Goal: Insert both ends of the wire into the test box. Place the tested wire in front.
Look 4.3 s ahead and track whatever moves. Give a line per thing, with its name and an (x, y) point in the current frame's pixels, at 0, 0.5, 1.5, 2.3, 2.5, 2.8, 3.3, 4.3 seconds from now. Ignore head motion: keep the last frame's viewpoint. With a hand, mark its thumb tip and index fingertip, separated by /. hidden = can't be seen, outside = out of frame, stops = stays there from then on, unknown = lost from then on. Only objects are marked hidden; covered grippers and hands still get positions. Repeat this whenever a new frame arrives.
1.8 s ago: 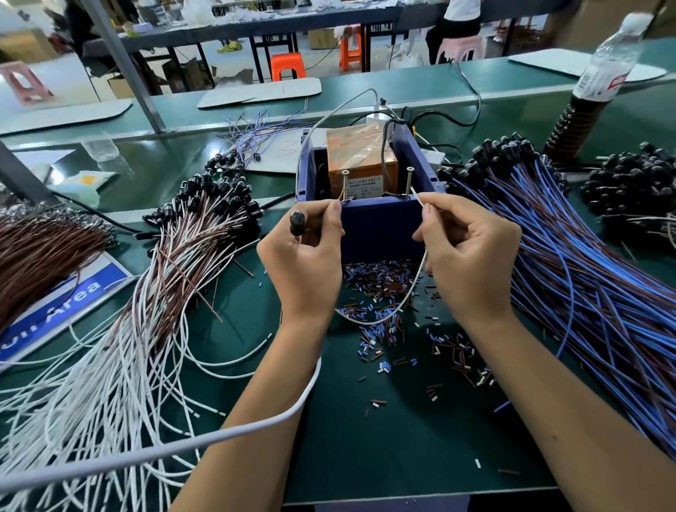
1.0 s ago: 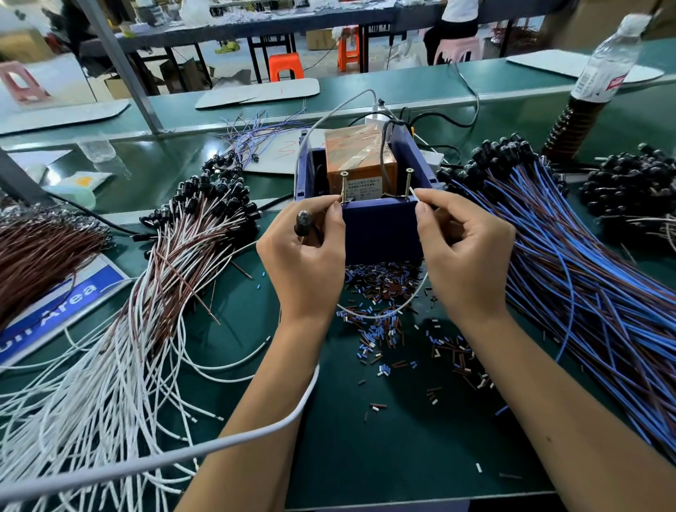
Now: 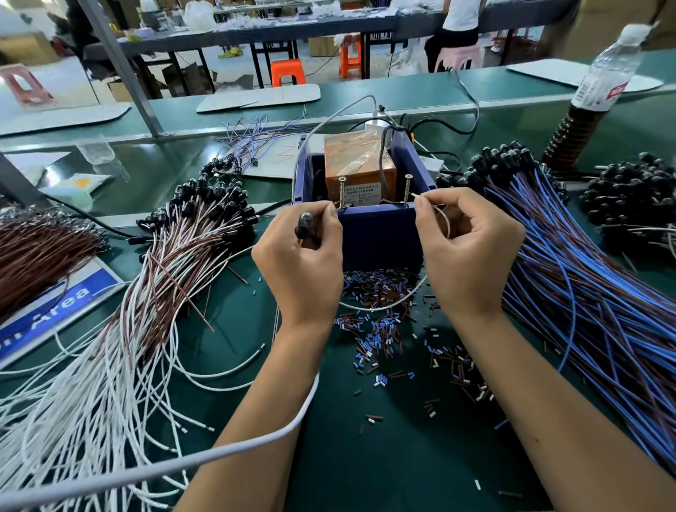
white and brown wire with black socket: (364, 309) (363, 311) (366, 316) (365, 317) (367, 318) (376, 318) (350, 49) (421, 82)
left hand: (323, 209)/(329, 212) (326, 207)/(332, 210) (326, 206)/(332, 210) (324, 205)/(330, 208) (327, 207)/(335, 210) (322, 195)/(331, 195) outside (410, 67)/(414, 62)
right hand: (426, 195)/(421, 205) (424, 198)/(417, 207) (423, 200)/(413, 201) (424, 201)/(413, 202) (425, 203)/(414, 203) (458, 187)/(446, 184) (481, 1)/outside (436, 84)/(439, 92)

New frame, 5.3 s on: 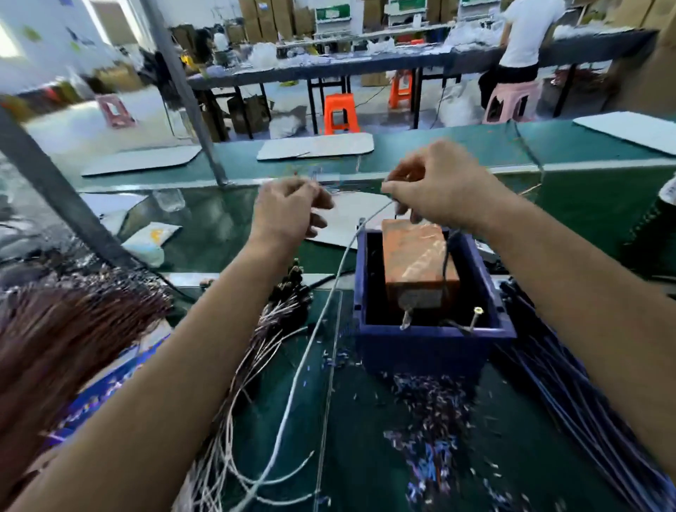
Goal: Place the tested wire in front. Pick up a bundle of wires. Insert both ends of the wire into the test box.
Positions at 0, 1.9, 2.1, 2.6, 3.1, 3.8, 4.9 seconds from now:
white and brown wire with black socket: hidden hidden (425, 365) (424, 397) (426, 401) (437, 392) (447, 440)

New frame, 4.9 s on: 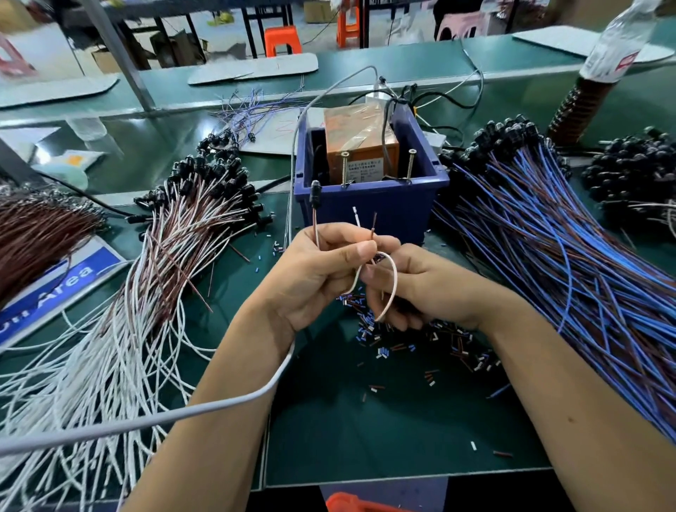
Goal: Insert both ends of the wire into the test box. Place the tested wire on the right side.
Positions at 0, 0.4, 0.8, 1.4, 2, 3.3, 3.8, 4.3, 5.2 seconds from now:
white and brown wire with black socket: (389, 269) (357, 335) (359, 335) (365, 328) (372, 225) (411, 215) outside outside hidden
left hand: (371, 251)/(376, 253) (374, 276)/(378, 275) (376, 270)/(377, 271) (370, 259)/(376, 256) (326, 198)/(321, 199) (381, 169)/(383, 175) outside outside outside
right hand: (356, 268)/(378, 315) (383, 231)/(366, 244) (389, 218)/(381, 234) (376, 237)/(363, 237) (446, 181)/(436, 181) (472, 177)/(461, 178) outside outside outside/(670, 159)

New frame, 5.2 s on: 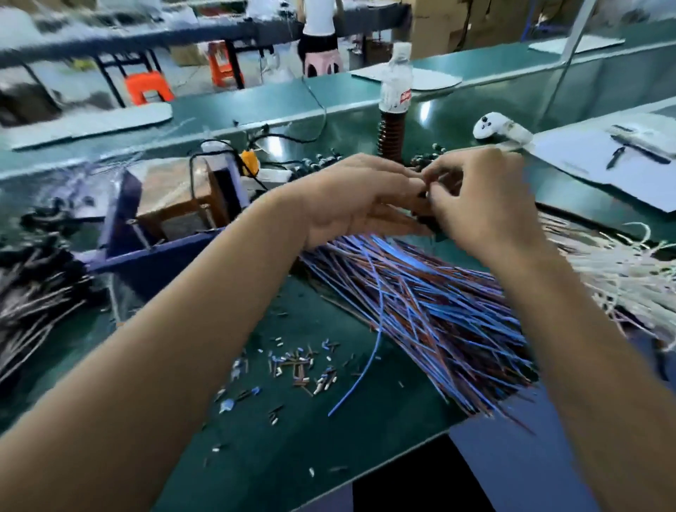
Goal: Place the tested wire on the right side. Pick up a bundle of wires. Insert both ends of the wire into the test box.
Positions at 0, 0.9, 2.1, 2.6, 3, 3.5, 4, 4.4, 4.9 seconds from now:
white and brown wire with black socket: hidden hidden (95, 269) (231, 314) (228, 320) (220, 315) (202, 304) (176, 279) (170, 466)
left hand: (416, 193)/(427, 197) (9, 308)/outside outside (213, 320)/(219, 312) (217, 315)/(216, 338) (204, 317)/(210, 334) (171, 305)/(186, 325) (147, 293)/(171, 306) (171, 299)/(199, 308)
right hand: (433, 184)/(421, 178) (47, 309)/(15, 300) (180, 209)/(173, 223) (220, 280)/(214, 279) (225, 286)/(220, 289) (228, 293)/(222, 298) (240, 292)/(225, 268) (251, 253)/(210, 257) (166, 328)/(184, 390)

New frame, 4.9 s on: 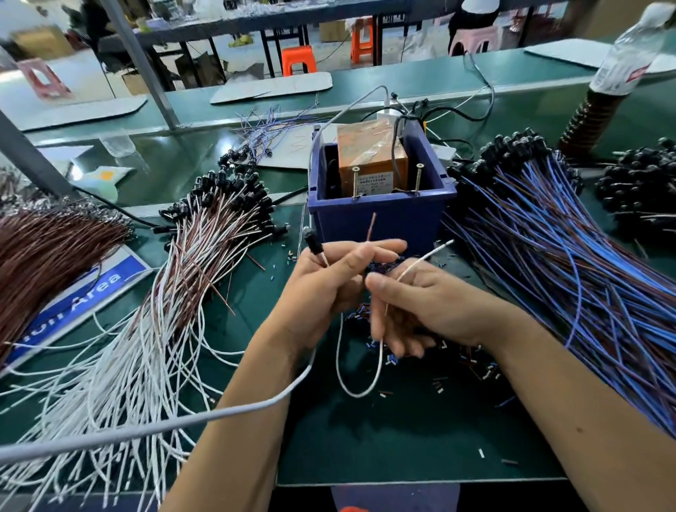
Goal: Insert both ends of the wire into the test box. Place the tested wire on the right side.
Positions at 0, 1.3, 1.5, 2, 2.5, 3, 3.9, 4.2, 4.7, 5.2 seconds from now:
white and brown wire with black socket: (354, 393) (337, 391) (340, 393) (374, 376) (371, 331) (368, 331) (427, 298) (668, 262) outside outside
left hand: (369, 247)/(391, 262) (366, 246)/(388, 264) (365, 245)/(387, 265) (361, 236)/(380, 246) (335, 217)/(325, 218) (328, 214)/(337, 217) (466, 143)/(471, 155) outside outside outside
right hand: (366, 272)/(370, 331) (395, 232)/(389, 250) (409, 222)/(404, 240) (370, 269)/(377, 272) (431, 217)/(432, 195) (429, 223)/(423, 201) (510, 207)/(493, 190) outside outside outside

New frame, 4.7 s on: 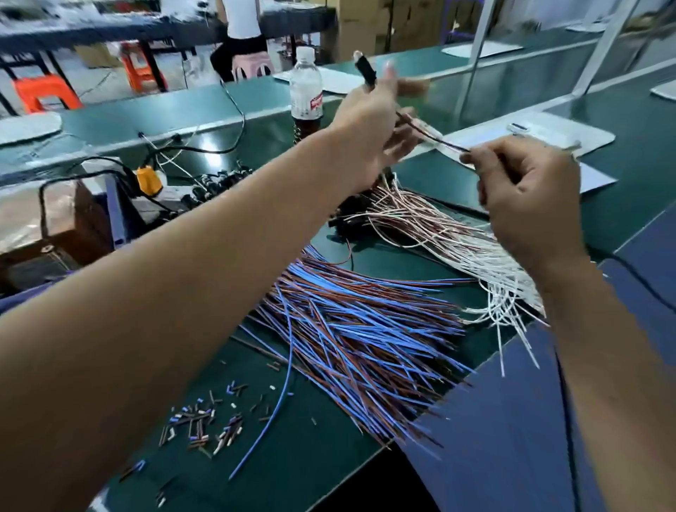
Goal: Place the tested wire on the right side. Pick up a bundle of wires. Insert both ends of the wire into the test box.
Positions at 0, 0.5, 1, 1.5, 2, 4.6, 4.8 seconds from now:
white and brown wire with black socket: (444, 143) (468, 188) hidden hidden hidden hidden hidden
left hand: (387, 80)/(414, 110) (389, 160)/(402, 169) (333, 138)/(336, 118) outside outside unknown
right hand: (478, 146)/(467, 168) (499, 184)/(504, 188) (416, 182)/(419, 185) outside outside unknown

